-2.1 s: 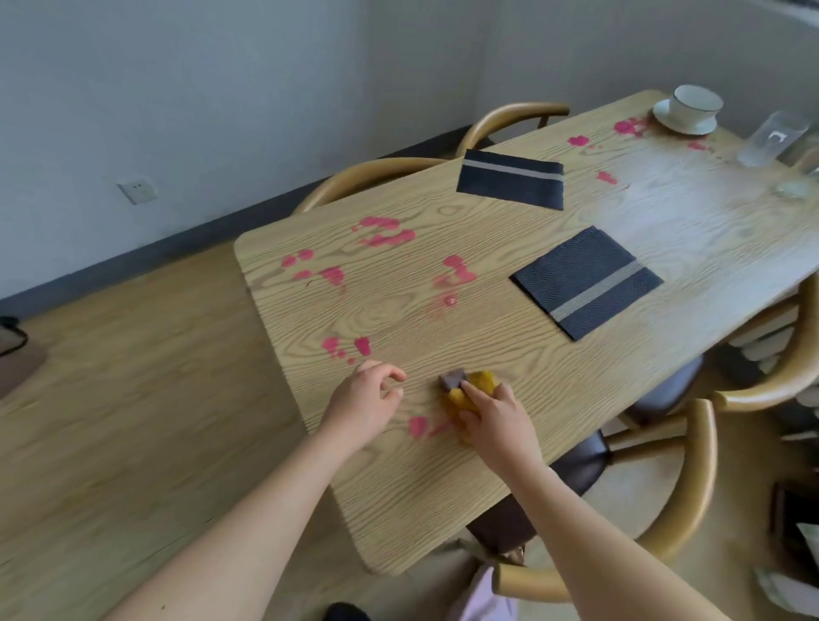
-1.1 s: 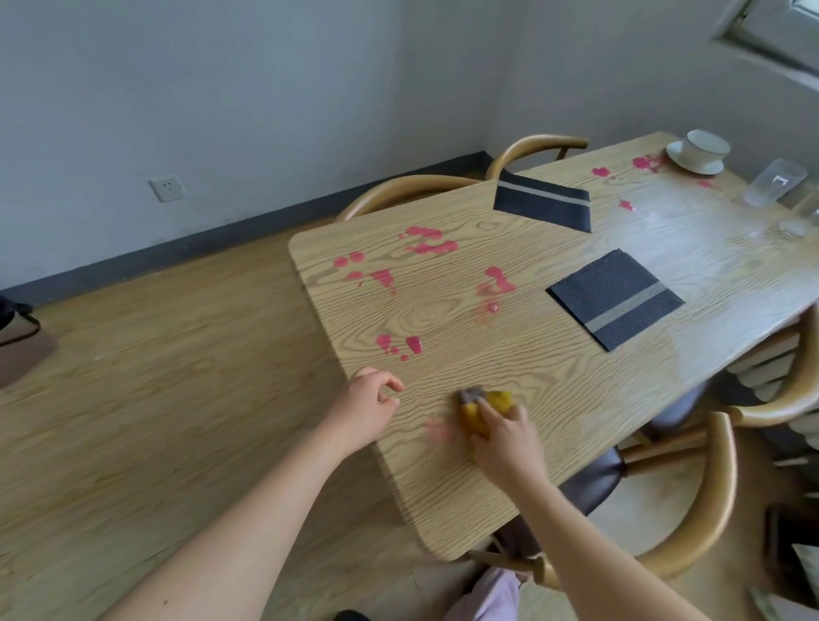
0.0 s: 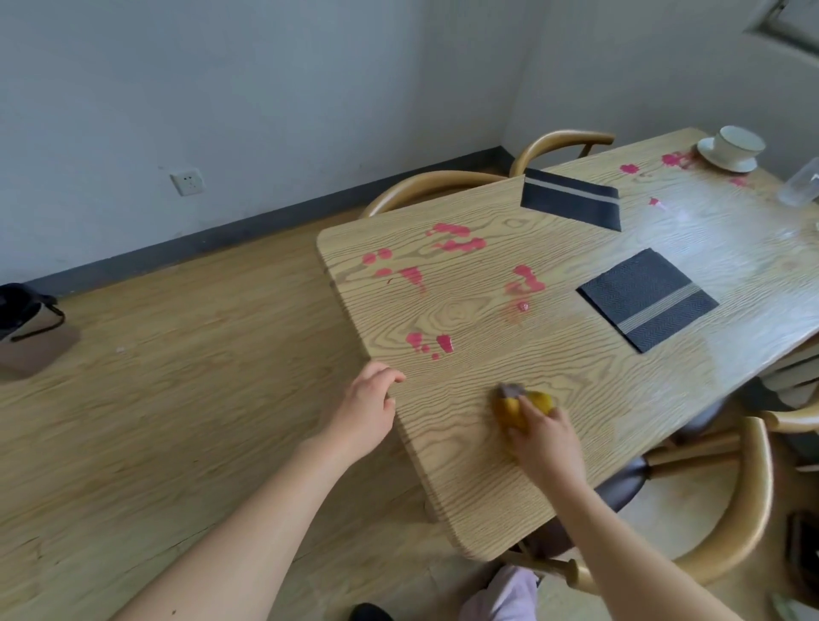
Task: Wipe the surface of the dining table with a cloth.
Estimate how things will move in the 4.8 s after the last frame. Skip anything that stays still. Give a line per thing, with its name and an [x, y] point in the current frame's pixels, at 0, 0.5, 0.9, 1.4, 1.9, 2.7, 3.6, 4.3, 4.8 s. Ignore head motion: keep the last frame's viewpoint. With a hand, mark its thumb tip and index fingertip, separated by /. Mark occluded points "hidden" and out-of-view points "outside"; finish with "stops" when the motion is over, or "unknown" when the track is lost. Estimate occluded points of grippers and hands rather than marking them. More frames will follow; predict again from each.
yellow and grey cloth: [522, 406] [450, 398] [530, 355] [568, 338] [479, 292] [533, 283] [537, 277] [524, 292] [500, 301]
left hand: [390, 392]/[405, 373] [383, 380]/[396, 355] [400, 330]/[414, 308] [435, 284]/[449, 269] [446, 263]/[460, 253] [478, 243]/[491, 234] [445, 237]/[458, 227] [414, 243]/[429, 233] [401, 244]/[419, 235]
right hand: [512, 425]/[521, 389] [449, 418]/[445, 382] [520, 370]/[530, 342] [557, 347]/[574, 327] [476, 312]/[479, 278] [527, 292]/[540, 272] [530, 288]/[542, 266] [513, 300]/[532, 285] [497, 312]/[507, 290]

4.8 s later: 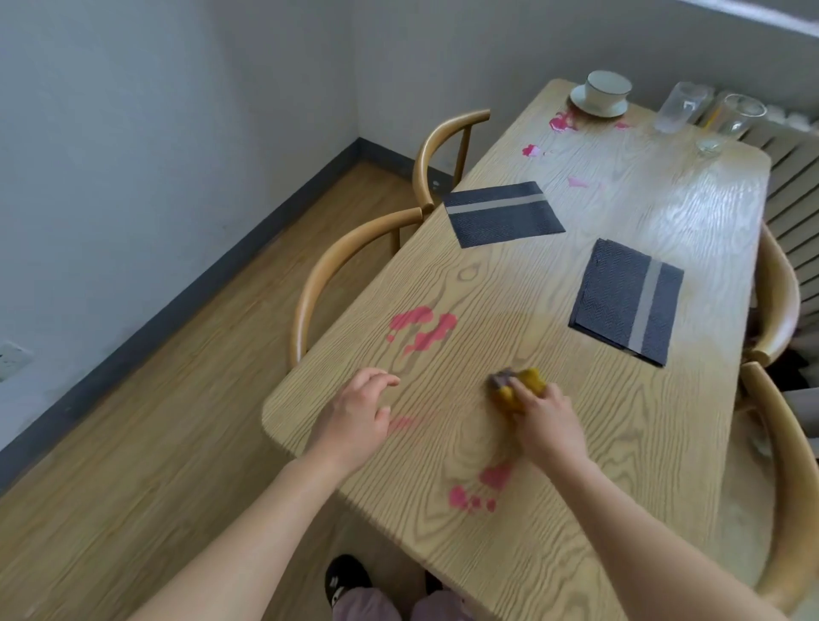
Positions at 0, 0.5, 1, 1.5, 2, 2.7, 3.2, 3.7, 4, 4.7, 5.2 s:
yellow and grey cloth: [514, 389] [459, 448] [537, 469] [602, 493] [431, 463] [469, 411] [495, 395] [603, 440] [461, 451] [382, 409] [361, 390]
left hand: [388, 401]/[399, 374] [413, 413]/[424, 387] [417, 433]/[432, 408] [391, 442]/[411, 412] [384, 424]/[401, 399] [429, 397]/[445, 371] [405, 387]/[421, 361] [386, 384]/[407, 359] [348, 382]/[371, 360] [297, 372]/[326, 351] [300, 362]/[324, 339]
right hand: [520, 407]/[513, 372] [449, 463]/[463, 420] [521, 481]/[552, 447] [584, 501]/[615, 473] [435, 494]/[426, 447] [472, 438]/[468, 394] [481, 416]/[493, 378] [582, 451]/[607, 431] [426, 460]/[472, 438] [367, 424]/[395, 390] [355, 410]/[367, 370]

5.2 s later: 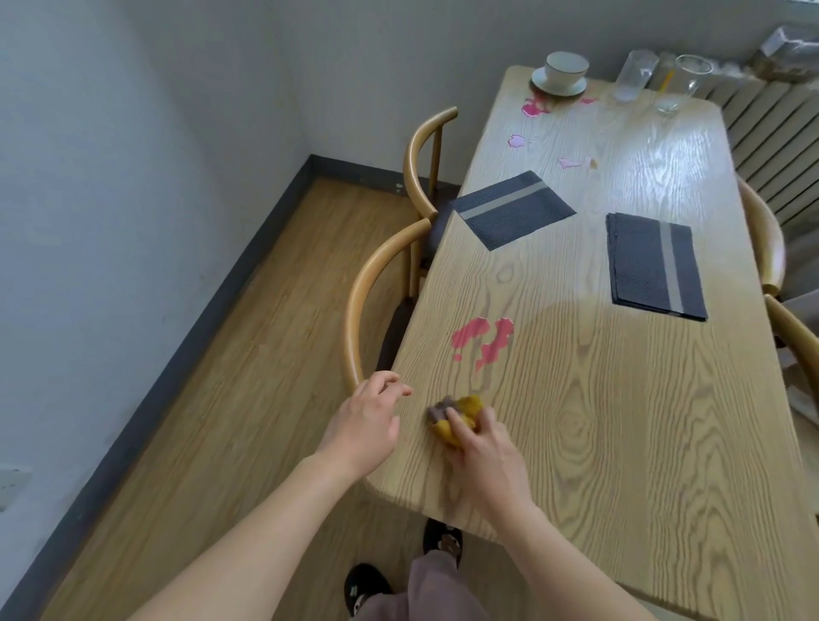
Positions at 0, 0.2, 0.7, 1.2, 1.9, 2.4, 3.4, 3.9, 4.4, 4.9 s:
yellow and grey cloth: [456, 419] [599, 427] [424, 421] [448, 416] [459, 372] [602, 347] [513, 292] [455, 298] [398, 345] [424, 347]
left hand: [399, 408]/[412, 378] [390, 406]/[401, 378] [388, 402]/[399, 373] [373, 397]/[391, 372] [400, 342]/[416, 320] [413, 311]/[427, 294] [420, 296]/[435, 280] [398, 291]/[414, 276] [384, 296]/[399, 280] [392, 300]/[408, 284]
right hand: [457, 439]/[454, 397] [583, 441]/[607, 413] [426, 446]/[423, 401] [436, 438]/[441, 399] [465, 397]/[455, 360] [595, 355]/[609, 339] [507, 307]/[508, 281] [459, 321]/[448, 290] [406, 365]/[389, 341] [433, 381]/[412, 343]

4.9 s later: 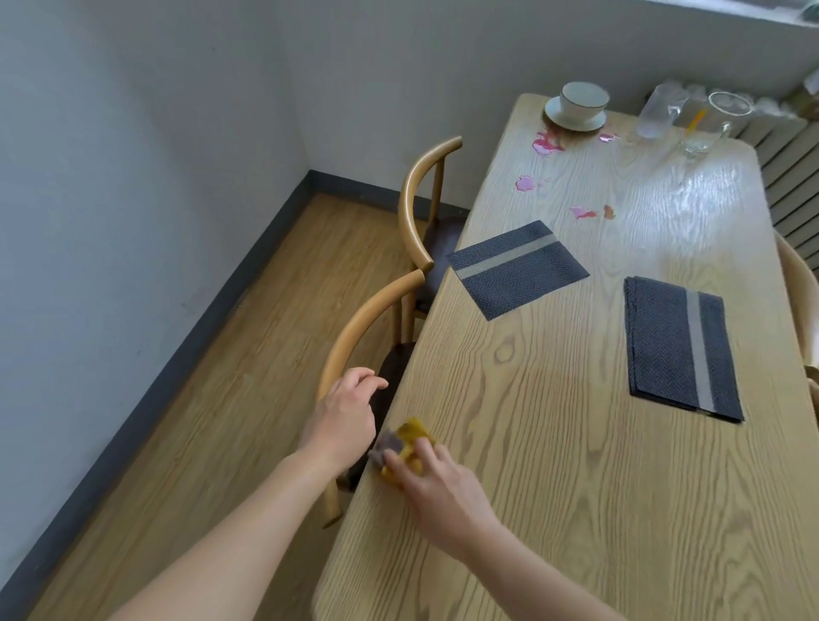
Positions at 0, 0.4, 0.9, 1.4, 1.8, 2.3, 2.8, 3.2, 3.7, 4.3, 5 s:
yellow and grey cloth: [402, 451] [566, 393] [506, 409] [658, 434] [512, 407] [623, 424] [504, 381] [478, 361] [475, 374] stops
dark placemat with grey stripe: [517, 268] [517, 268] [517, 268] [517, 268] [517, 268] [517, 268] [517, 268] [517, 268] [517, 268] [526, 267] [636, 329]
left hand: [366, 396]/[387, 372] [417, 392]/[436, 371] [450, 384]/[468, 362] [454, 375]/[470, 350] [466, 378]/[480, 350] [434, 363]/[449, 336] [407, 319]/[427, 297] [396, 269]/[421, 252] [460, 250]/[479, 234] [486, 250]/[495, 235] [614, 305]/[609, 290]
right hand: [411, 496]/[389, 446] [565, 414]/[567, 379] [507, 437]/[509, 392] [649, 443]/[662, 420] [503, 424]/[514, 386] [617, 432]/[633, 417] [495, 389]/[507, 361] [463, 328]/[483, 339] [495, 279]/[510, 271] [502, 288]/[502, 279] [706, 332]/[728, 321]

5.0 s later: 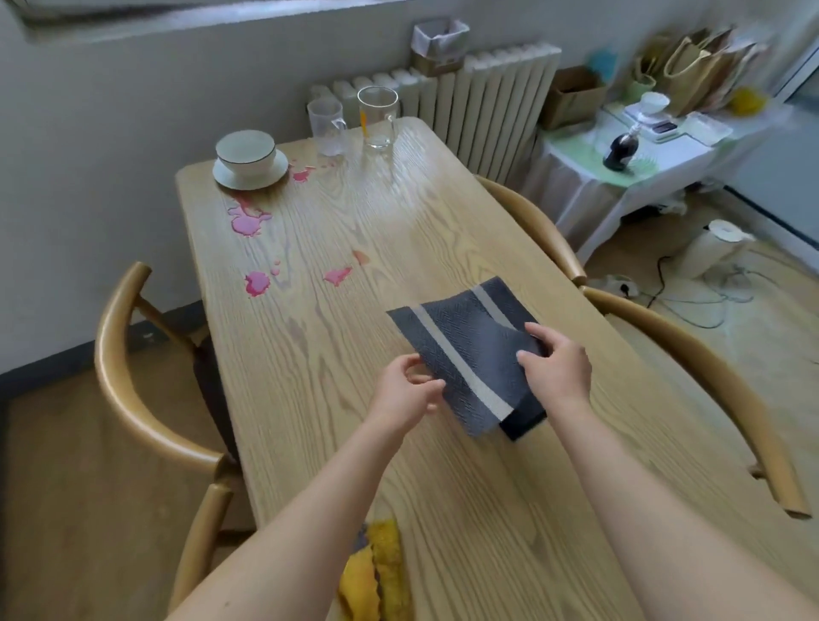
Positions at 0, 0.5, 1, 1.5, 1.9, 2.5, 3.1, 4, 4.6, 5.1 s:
yellow and grey cloth: [375, 572] [359, 566] [361, 442] [312, 364] [342, 335] [308, 276] [305, 245] [323, 220] [351, 178] [316, 174]
dark placemat with grey stripe: [466, 359] [491, 376] stops
white bowl with saucer: [248, 159] [248, 159] [248, 159] [248, 159] [248, 159] [248, 159] [248, 159] [260, 173] [253, 167] [228, 155]
left hand: [440, 382]/[422, 360] [358, 424]/[357, 392] [242, 390]/[254, 362] [113, 321]/[136, 291] [127, 281]/[152, 256] [227, 231]/[247, 212] [244, 194]/[260, 186] [226, 179]/[223, 176] [213, 169]/[215, 171] [189, 157]/[189, 158]
right hand: [523, 349]/[528, 322] [357, 616]/[358, 571] [318, 467]/[344, 428] [283, 369]/[296, 340] [316, 333]/[330, 311] [287, 278]/[296, 267] [294, 255]/[288, 224] [303, 213]/[308, 196] [335, 175]/[347, 162] [301, 171]/[308, 158]

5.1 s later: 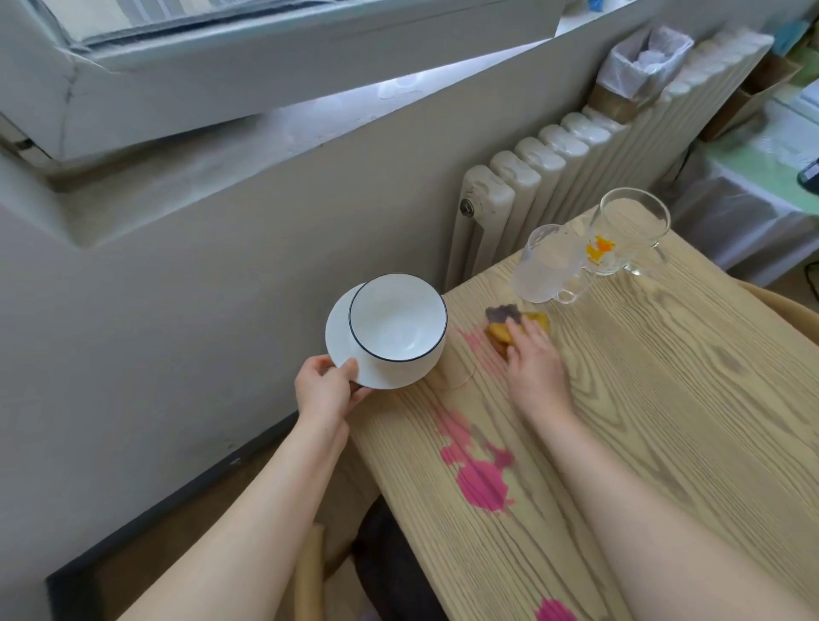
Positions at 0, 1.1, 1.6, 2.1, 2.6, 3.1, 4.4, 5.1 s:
yellow and grey cloth: [514, 328] [534, 349] [546, 381] [512, 396] [505, 424] [527, 418] [560, 462] [601, 472]
white bowl with saucer: [390, 329] [359, 336] [389, 337] [439, 333] [469, 337] [465, 343] [465, 354] [465, 354]
left hand: [350, 363]/[342, 355] [323, 377]/[313, 369] [348, 375]/[340, 367] [394, 365]/[387, 359] [424, 367]/[414, 361] [408, 388]/[412, 371] [396, 455]/[402, 431] [409, 476]/[417, 452]
right hand: [514, 346]/[512, 315] [534, 373]/[525, 336] [557, 420]/[537, 375] [530, 433]/[501, 390] [508, 452]/[488, 420] [525, 448]/[505, 403] [563, 508]/[540, 448] [613, 520]/[580, 450]

